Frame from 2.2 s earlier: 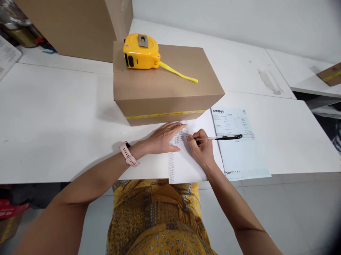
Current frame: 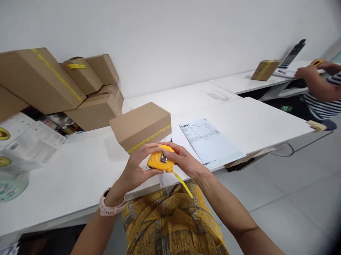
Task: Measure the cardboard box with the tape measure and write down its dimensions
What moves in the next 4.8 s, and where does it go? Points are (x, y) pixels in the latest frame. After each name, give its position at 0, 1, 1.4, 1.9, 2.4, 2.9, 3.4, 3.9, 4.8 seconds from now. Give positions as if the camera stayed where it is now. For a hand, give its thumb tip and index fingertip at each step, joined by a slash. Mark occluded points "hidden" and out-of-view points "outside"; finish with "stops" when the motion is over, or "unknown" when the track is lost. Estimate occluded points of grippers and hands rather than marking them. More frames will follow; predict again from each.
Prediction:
yellow tape measure: (161, 159) (132, 138) (110, 124) (93, 138) (104, 132) (111, 120) (103, 125) (107, 124) (109, 137)
left hand: (164, 167)/(161, 146) (138, 141)/(139, 128) (117, 129)/(113, 118) (98, 143)/(95, 128) (103, 137)/(104, 123) (110, 126)/(112, 113) (102, 131)/(103, 118) (109, 129)/(108, 117) (114, 143)/(105, 132)
right hand: (164, 150)/(155, 144) (138, 133)/(142, 139) (154, 102)/(159, 102) (165, 106)/(167, 107) (160, 112)/(161, 110) (163, 113)/(160, 109) (163, 112)/(160, 110) (162, 111)/(162, 110) (156, 99)/(159, 100)

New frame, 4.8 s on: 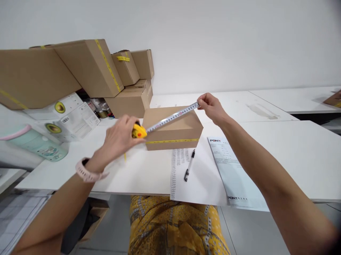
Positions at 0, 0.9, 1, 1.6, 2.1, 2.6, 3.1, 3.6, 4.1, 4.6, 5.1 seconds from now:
yellow tape measure: (139, 131) (177, 164) (178, 165) (177, 159) (178, 147) (179, 151) (141, 147) (138, 126) (170, 155) stops
cardboard box with yellow tape stripe: (172, 128) (172, 128) (172, 128) (172, 128) (172, 128) (172, 128) (172, 128) (174, 121) (173, 114) stops
left hand: (143, 138)/(138, 126) (169, 162)/(174, 154) (171, 160)/(176, 154) (175, 147)/(179, 149) (175, 131)/(179, 140) (175, 134)/(182, 143) (140, 144)/(137, 137) (132, 119)/(137, 118) (172, 153)/(174, 144) (169, 151)/(171, 145) (173, 155)/(175, 146)
right hand: (195, 102)/(198, 104) (169, 112)/(171, 111) (171, 112)/(172, 111) (173, 106)/(174, 103) (171, 105)/(172, 105) (172, 106)/(172, 107) (204, 106)/(202, 110) (195, 106)/(197, 102) (187, 99)/(182, 98) (185, 98)/(176, 92) (182, 100)/(173, 95)

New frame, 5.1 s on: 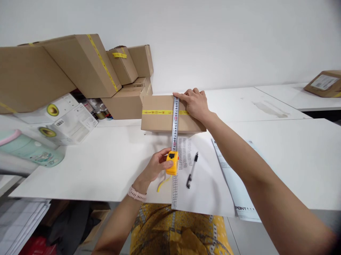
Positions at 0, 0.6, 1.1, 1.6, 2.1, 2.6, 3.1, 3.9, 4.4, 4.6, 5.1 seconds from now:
yellow tape measure: (172, 162) (166, 183) (180, 233) (173, 210) (161, 120) (165, 115) stops
black and clear pen: (192, 170) (192, 170) (192, 170) (192, 170) (200, 170) (213, 177) (224, 180) (212, 165) stops
cardboard box with yellow tape stripe: (173, 114) (173, 122) (172, 127) stops
left hand: (174, 162)/(177, 151) (166, 189)/(171, 166) outside/(184, 207) (175, 224)/(158, 175) (166, 125)/(164, 111) (177, 167)/(180, 151) (186, 205)/(191, 182) (185, 201)/(191, 182) (180, 198)/(191, 181) stops
right hand: (183, 99)/(173, 94) (177, 109)/(180, 103) (210, 140)/(204, 133) (197, 182)/(190, 175) (193, 169)/(197, 174) (213, 173)/(207, 170) (225, 167)/(215, 175) (189, 165)/(194, 167) stops

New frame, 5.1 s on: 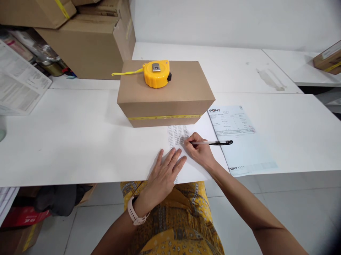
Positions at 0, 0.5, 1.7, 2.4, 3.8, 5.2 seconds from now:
black and clear pen: (209, 143) (210, 142) (210, 142) (210, 134) (208, 134) (213, 149)
right hand: (185, 142)/(189, 145) (186, 141)/(190, 145) (185, 141)/(191, 144) (186, 138)/(192, 142) (186, 140)/(192, 142) (206, 137)/(202, 132)

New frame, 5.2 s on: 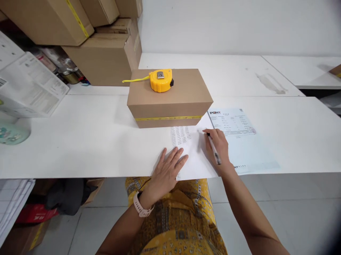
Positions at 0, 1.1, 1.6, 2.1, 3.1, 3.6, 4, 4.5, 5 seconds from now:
yellow tape measure: (161, 80) (173, 108) (160, 125) (101, 84) (106, 85) (171, 138) (175, 132) (171, 136) (127, 132)
left hand: (179, 173)/(187, 156) (187, 119)/(176, 79) (171, 136)/(160, 100) (105, 68)/(103, 75) (109, 76)/(110, 75) (178, 138)/(183, 137) (181, 119)/(187, 125) (177, 128)/(179, 127) (127, 129)/(127, 120)
right hand: (207, 136)/(203, 132) (227, 134)/(218, 128) (210, 113)/(205, 123) (204, 80)/(205, 88) (203, 72)/(206, 78) (170, 60)/(171, 68) (167, 67)/(169, 72) (174, 48)/(173, 61) (207, 96)/(204, 87)

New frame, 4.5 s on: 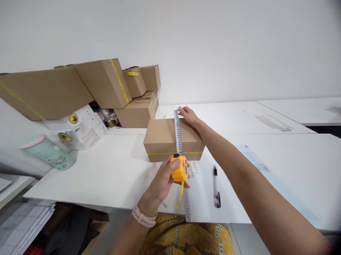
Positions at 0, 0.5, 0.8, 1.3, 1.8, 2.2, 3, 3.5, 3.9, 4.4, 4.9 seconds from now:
yellow tape measure: (179, 169) (144, 163) (141, 145) (171, 163) (172, 164) (172, 163) (169, 173) (170, 179) (175, 181) (172, 160) (168, 127)
black and clear pen: (216, 186) (216, 186) (216, 186) (216, 186) (216, 186) (216, 186) (216, 186) (216, 186) (216, 186) (216, 186) (226, 192)
cardboard box with yellow tape stripe: (173, 140) (176, 139) (181, 135) (174, 122) (173, 121) (173, 121) (171, 129) (170, 135) stops
left hand: (179, 160)/(183, 160) (146, 159)/(146, 153) (142, 143)/(145, 138) (175, 160)/(174, 155) (175, 159)/(175, 155) (176, 159)/(175, 155) (162, 172)/(175, 162) (166, 181)/(179, 169) (176, 190)/(185, 171) (179, 170)/(171, 150) (175, 132)/(169, 121)
right hand: (180, 108)/(180, 113) (206, 137)/(204, 130) (198, 117)/(202, 120) (189, 103)/(187, 107) (183, 109)/(173, 103) (181, 109)/(173, 104) (189, 116)/(183, 100) (194, 129)/(188, 123) (211, 112)/(201, 121) (210, 158)/(213, 159) (214, 173)/(208, 170)

